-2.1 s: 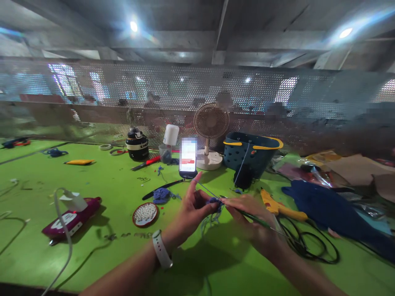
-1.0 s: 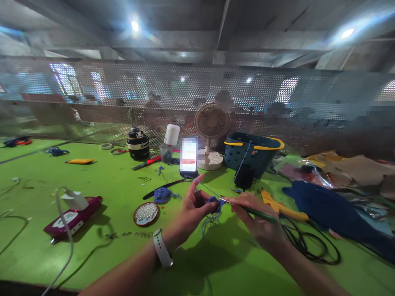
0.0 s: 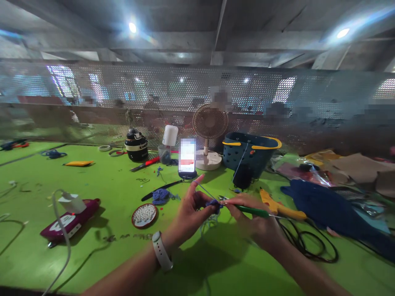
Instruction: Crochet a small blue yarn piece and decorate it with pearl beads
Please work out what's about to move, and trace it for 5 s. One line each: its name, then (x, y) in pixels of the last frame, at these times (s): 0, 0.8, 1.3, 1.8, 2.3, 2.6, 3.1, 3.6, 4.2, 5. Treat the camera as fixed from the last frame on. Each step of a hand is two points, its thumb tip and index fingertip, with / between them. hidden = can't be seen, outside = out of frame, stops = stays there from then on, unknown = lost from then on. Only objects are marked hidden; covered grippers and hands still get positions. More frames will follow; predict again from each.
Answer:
green-handled crochet hook: (247, 210) (242, 204) (241, 222) (242, 232) (236, 219) (235, 218) (235, 218) (234, 217) (237, 214) (240, 211)
left hand: (219, 207)/(204, 175) (216, 203)/(205, 174) (216, 202)/(202, 174) (217, 205)/(204, 177) (213, 202)/(203, 177) (212, 200)/(203, 176) (213, 201)/(202, 176) (214, 201)/(186, 170) (216, 201)/(197, 176) (218, 203)/(203, 175)
right hand: (228, 206)/(224, 205) (225, 202)/(221, 200) (223, 211)/(218, 206) (223, 216)/(216, 209) (225, 212)/(215, 205) (224, 212)/(214, 205) (223, 211)/(215, 204) (223, 211)/(216, 204) (221, 210)/(217, 205) (224, 207)/(221, 203)

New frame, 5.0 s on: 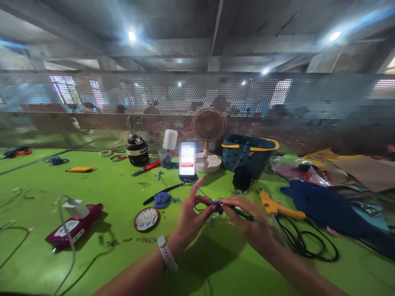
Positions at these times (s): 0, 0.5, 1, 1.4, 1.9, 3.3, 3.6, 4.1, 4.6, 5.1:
small blue crochet piece with pearl beads: (217, 207) (216, 209) (216, 213) (213, 214) (208, 213) (210, 205) (209, 209) (219, 214) (241, 202) (235, 209)
green-handled crochet hook: (239, 212) (235, 217) (236, 220) (239, 218) (243, 216) (240, 205) (241, 208) (241, 209) (252, 201) (251, 199)
left hand: (218, 205)/(203, 177) (217, 206)/(199, 177) (212, 206)/(200, 186) (208, 211)/(197, 183) (204, 209)/(199, 181) (213, 203)/(199, 174) (213, 204)/(193, 176) (219, 210)/(208, 178) (195, 182)/(196, 189) (202, 183)/(207, 174)
right hand: (224, 208)/(221, 204) (221, 210)/(217, 206) (225, 217)/(217, 211) (225, 219)/(216, 216) (226, 215)/(222, 213) (231, 199)/(228, 200) (230, 203)/(227, 201) (228, 207)/(221, 207) (247, 180)/(240, 184) (243, 187)/(234, 191)

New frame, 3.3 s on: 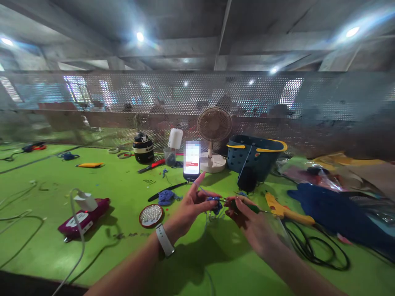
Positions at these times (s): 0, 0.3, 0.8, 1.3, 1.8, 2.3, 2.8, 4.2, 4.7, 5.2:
small blue crochet piece with pearl beads: (214, 205) (213, 209) (223, 214) (245, 203) (240, 210) (233, 211) (226, 215) (216, 209) (214, 213) (211, 216)
green-handled crochet hook: (245, 206) (246, 209) (246, 210) (257, 203) (257, 201) (257, 199) (250, 213) (251, 210) (252, 208) (251, 212)
left hand: (217, 203)/(203, 173) (217, 204)/(197, 175) (223, 210)/(212, 178) (199, 181)/(200, 189) (207, 182)/(212, 173) (158, 166)/(194, 163) (230, 208)/(221, 189) (222, 209)/(206, 179) (217, 211)/(209, 183) (211, 218)/(218, 188)
right hand: (235, 200)/(233, 200) (234, 203)/(232, 202) (232, 207)/(226, 207) (253, 181)/(245, 185) (248, 188)/(239, 191) (243, 191)/(233, 197) (234, 206)/(228, 205) (240, 207)/(234, 204) (243, 206)/(237, 204) (242, 211)/(234, 210)

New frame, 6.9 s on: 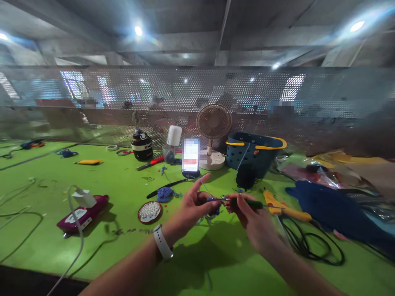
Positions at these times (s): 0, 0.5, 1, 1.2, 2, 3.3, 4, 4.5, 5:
small blue crochet piece with pearl beads: (214, 206) (215, 203) (218, 206) (216, 204) (213, 209) (214, 207) (219, 218) (220, 217) (222, 223)
green-handled crochet hook: (246, 203) (246, 212) (247, 211) (245, 209) (250, 218) (262, 193) (253, 198) (256, 189) (255, 190)
left hand: (220, 203)/(209, 175) (222, 205)/(211, 178) (224, 205)/(202, 176) (223, 205)/(201, 172) (214, 206)/(214, 181) (220, 204)/(220, 199) (229, 216)/(226, 215) (228, 215)/(223, 205) (231, 220)/(230, 222)
right hand: (238, 198)/(232, 197) (229, 206)/(228, 202) (230, 205)/(229, 203) (228, 204)/(224, 203) (232, 215)/(230, 211) (246, 189)/(242, 190) (230, 200)/(238, 210) (237, 192)/(244, 204) (237, 193)/(244, 205)

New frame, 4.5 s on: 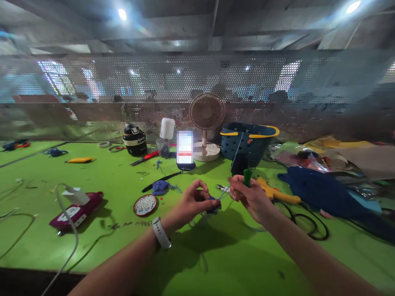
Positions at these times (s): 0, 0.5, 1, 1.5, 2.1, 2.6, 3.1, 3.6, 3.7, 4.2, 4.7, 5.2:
small blue crochet piece with pearl beads: (213, 206) (216, 211) (214, 211) (208, 195) (214, 192) (210, 194) (213, 200) stops
green-handled crochet hook: (248, 176) (246, 177) (245, 177) (227, 196) (239, 181) (232, 192) (238, 189) (235, 190) (232, 187) (229, 191) (234, 190) (233, 190)
left hand: (220, 203)/(216, 193) (224, 207)/(224, 209) (223, 208)/(225, 208) (214, 189)/(213, 187) (214, 191)/(210, 181) (214, 189)/(212, 187) (213, 190)/(211, 196) (213, 187)/(209, 193) (212, 187)/(209, 194) (211, 185)/(208, 191) (211, 184)/(210, 193) (212, 188)/(210, 196)
right hand: (228, 180)/(236, 192) (228, 181)/(236, 193) (227, 180)/(234, 192) (211, 198)/(213, 197) (223, 181)/(223, 191) (214, 196)/(216, 197) (220, 197)/(221, 201) (215, 193)/(220, 191) (215, 191)/(221, 189) (217, 188)/(220, 192) (216, 190)/(219, 200) (215, 192)/(218, 197)

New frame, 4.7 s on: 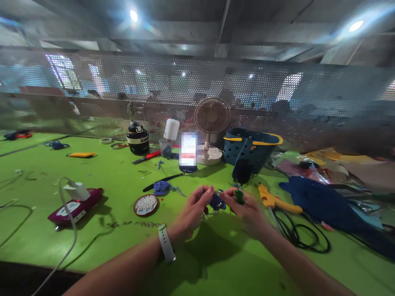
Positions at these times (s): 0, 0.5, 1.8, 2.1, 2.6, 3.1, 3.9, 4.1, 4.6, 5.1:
small blue crochet piece with pearl beads: (216, 201) (216, 203) (216, 197) (215, 195) (222, 196) (219, 198) (218, 201) (219, 198) (218, 195) (215, 191)
green-handled crochet hook: (239, 196) (237, 196) (240, 192) (243, 191) (246, 190) (246, 187) (249, 191) (248, 193) (249, 193) (245, 185)
left hand: (215, 188)/(214, 198) (217, 192)/(213, 200) (217, 191)/(214, 197) (210, 186)/(212, 189) (219, 205)/(225, 195) (219, 193)/(219, 187) (215, 190)/(218, 191) (216, 192)/(219, 192) (220, 196)/(214, 186) (216, 193)/(209, 181)
right hand: (220, 195)/(222, 204) (219, 196)/(222, 202) (222, 194)/(223, 200) (223, 193)/(225, 200) (228, 190)/(231, 201) (227, 191)/(226, 193) (227, 197)/(227, 196) (228, 199)/(227, 199) (230, 193)/(226, 193) (227, 188)/(228, 194)

